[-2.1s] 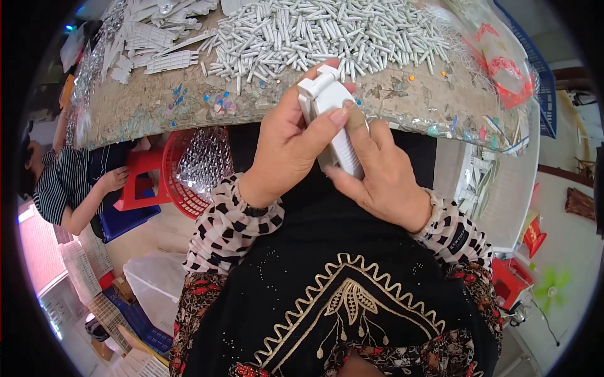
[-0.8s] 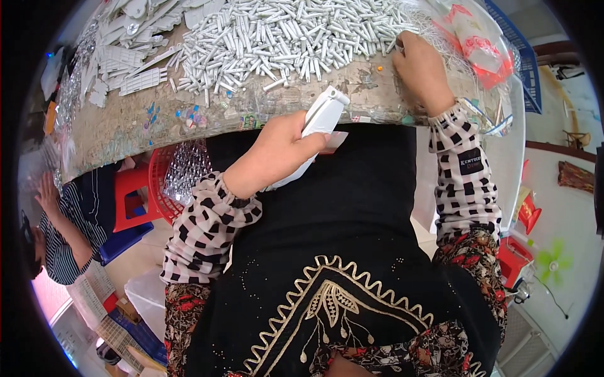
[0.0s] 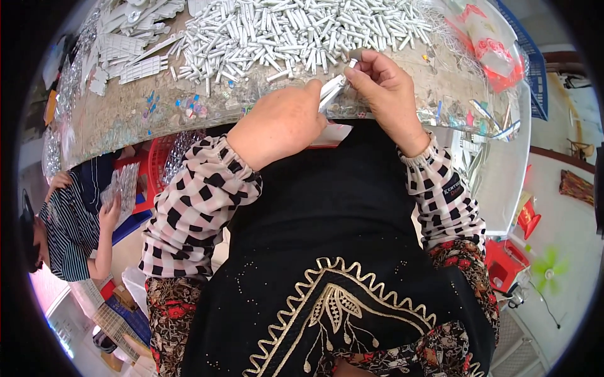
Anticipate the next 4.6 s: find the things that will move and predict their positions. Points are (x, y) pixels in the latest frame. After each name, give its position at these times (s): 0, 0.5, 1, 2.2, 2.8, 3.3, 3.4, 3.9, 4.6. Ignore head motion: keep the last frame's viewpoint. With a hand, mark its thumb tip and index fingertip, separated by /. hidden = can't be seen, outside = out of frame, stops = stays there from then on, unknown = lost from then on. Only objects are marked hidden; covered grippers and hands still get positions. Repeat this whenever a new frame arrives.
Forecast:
white hinged plastic clip: (329, 93) (329, 94) (332, 97) (371, 105) (516, 194) (477, 185) (452, 182) (424, 167) (419, 181)
small white plastic pin: (351, 66) (343, 77) (350, 82) hidden hidden hidden hidden hidden hidden
left hand: (316, 114)/(308, 97) (316, 115)/(308, 100) (316, 120)/(309, 102) (391, 88)/(380, 67) (421, 151)/(412, 153) (425, 169)/(415, 171) (422, 167)/(414, 171) (421, 115)/(437, 122) (416, 142)/(456, 154)
right hand: (348, 72)/(349, 56) (344, 80)/(346, 68) (334, 42)/(335, 39) (369, 143)/(349, 133) (490, 192)/(490, 189) (452, 193)/(454, 198) (444, 191)/(446, 198) (425, 204)/(405, 193) (407, 202)/(427, 183)

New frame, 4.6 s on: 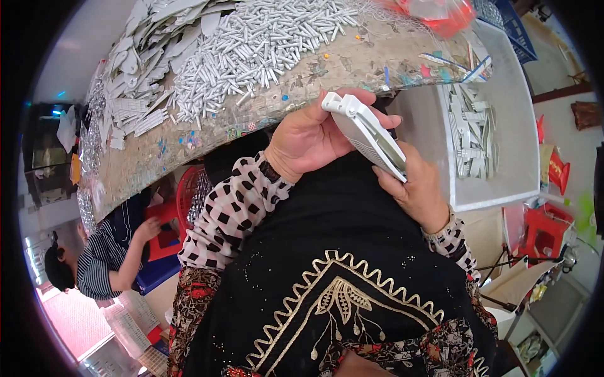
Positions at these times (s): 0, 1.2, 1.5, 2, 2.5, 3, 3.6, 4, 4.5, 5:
white pronged plastic base: (151, 121) (158, 117) (159, 133) (165, 123) (159, 112) (176, 104) (177, 103) (189, 100) (184, 102) (196, 111)
white ribbed plastic paddle: hidden hidden hidden hidden (168, 10) (205, 53) (225, 74) (216, 77) (222, 90) (232, 95)
left hand: (321, 95)/(373, 91) (160, 127)/(161, 109) (162, 144)/(165, 123) (179, 125)/(167, 101) (158, 98)/(183, 84) (182, 79)/(182, 76) (173, 85)/(197, 73) (178, 88)/(197, 66) (185, 94)/(204, 69) (201, 96)/(212, 75)
right hand: (379, 168)/(393, 143) (170, 86)/(169, 82) (173, 98)/(171, 97) (165, 95)/(183, 96) (185, 14)/(184, 10) (228, 38)/(230, 33) (239, 98)/(225, 60) (226, 103)/(216, 68) (231, 119)/(224, 96) (247, 120)/(230, 85)

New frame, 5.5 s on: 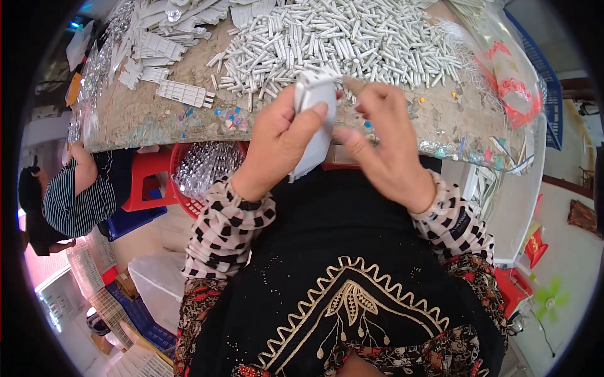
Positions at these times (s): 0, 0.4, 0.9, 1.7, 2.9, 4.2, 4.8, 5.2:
white pronged plastic base: (301, 106) (332, 152) (319, 147) (316, 124) (320, 136) (470, 163) (484, 202) (480, 206)
white ribbed plastic paddle: (315, 127) (340, 159) (327, 155) (322, 130) (324, 140) (474, 162) (488, 203) (484, 207)
left hand: (322, 106)/(329, 93) (342, 177)/(345, 152) (328, 173)/(333, 158) (317, 149)/(303, 135) (314, 153)/(308, 131) (451, 170)/(449, 143) (401, 121)/(399, 123) (404, 121)/(401, 124)
right hand: (338, 133)/(342, 88) (354, 149)/(355, 136) (342, 134)/(346, 128) (335, 87)/(330, 77) (276, 100)/(280, 93) (458, 195)/(451, 185) (469, 209)/(468, 216) (465, 213)/(466, 218)

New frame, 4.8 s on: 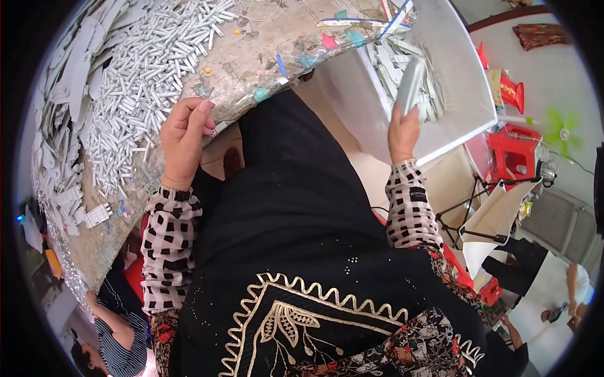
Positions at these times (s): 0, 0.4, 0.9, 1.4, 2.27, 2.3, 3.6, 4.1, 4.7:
white pronged plastic base: (406, 90) (406, 96) (314, 120) (270, 146) (230, 148) (230, 149) hidden hidden hidden
white ribbed plastic paddle: (412, 87) (411, 93) (333, 113) (279, 149) (222, 156) (220, 159) hidden hidden hidden
white pronged plastic base: (97, 216) (97, 216) (97, 216) (97, 216) (97, 216) (97, 216) (105, 204) (124, 192) (114, 209)
left hand: (204, 105)/(211, 106) (206, 103)/(213, 105) (251, 100)/(268, 72) (189, 144)/(272, 73) (133, 145)/(178, 130) (132, 148)/(174, 135) (99, 222)/(89, 203) (116, 199)/(107, 180) (87, 205)/(93, 181)
right hand: (394, 108)/(401, 115) (394, 114)/(402, 118) (345, 152)/(318, 149) (305, 191)/(286, 169) (269, 183)/(273, 144) (269, 184)/(272, 144) (156, 119)/(132, 113) (131, 182)/(136, 173) (163, 183)/(146, 167)

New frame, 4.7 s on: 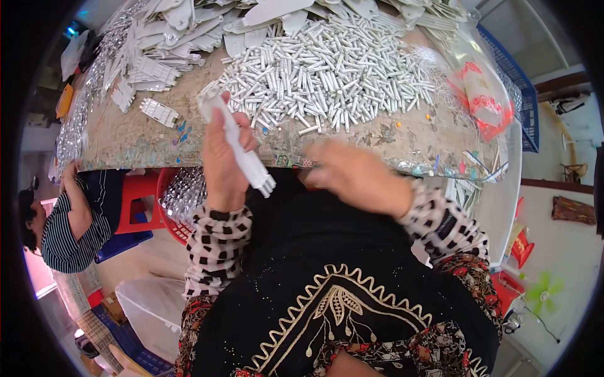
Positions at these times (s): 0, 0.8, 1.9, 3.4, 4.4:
white pronged plastic base: (237, 143) (292, 166) (259, 138) (301, 166) (361, 179)
white ribbed plastic paddle: hidden hidden (282, 120) (312, 142) (358, 188)
left hand: (212, 111)/(229, 95) (280, 116)/(319, 121) (249, 100)/(246, 89) (297, 128)/(308, 107) (358, 205)/(357, 186)
right hand: (322, 172)/(315, 147) (416, 67)/(409, 60) (318, 142)/(295, 116) (316, 180)/(316, 138) (373, 181)/(375, 170)

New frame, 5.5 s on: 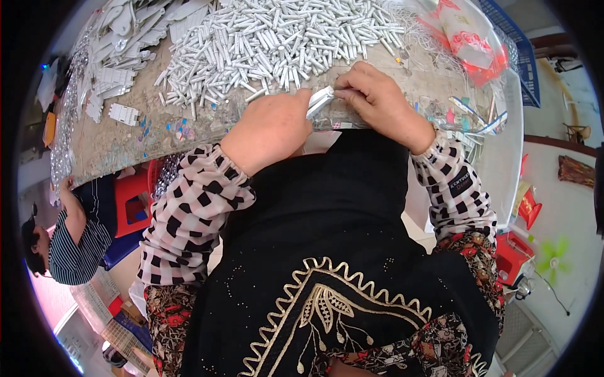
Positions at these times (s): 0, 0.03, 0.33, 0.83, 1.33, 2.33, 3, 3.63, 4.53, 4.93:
white pronged plastic base: (318, 99) (319, 99) (318, 104) (317, 111) (313, 105) (540, 130) (508, 90) (354, 147) hidden hidden
white ribbed plastic paddle: (319, 106) (320, 105) (320, 108) (320, 115) (316, 111) (541, 128) (509, 87) (363, 140) hidden hidden
left hand: (303, 122)/(297, 106) (304, 121)/(298, 106) (303, 125)/(297, 112) (302, 125)/(301, 109) (299, 124)/(298, 106) (415, 145)/(408, 146) (369, 100)/(387, 113) (302, 87)/(362, 71) (125, 114)/(117, 118) (122, 115)/(112, 120)
right hand: (344, 94)/(341, 87) (344, 94)/(341, 87) (332, 102)/(324, 97) (276, 65)/(289, 70) (281, 59)/(289, 60) (504, 151)/(511, 137) (468, 116)/(470, 113) (379, 177)/(354, 167) (515, 159)/(526, 158) (475, 99)/(479, 79)

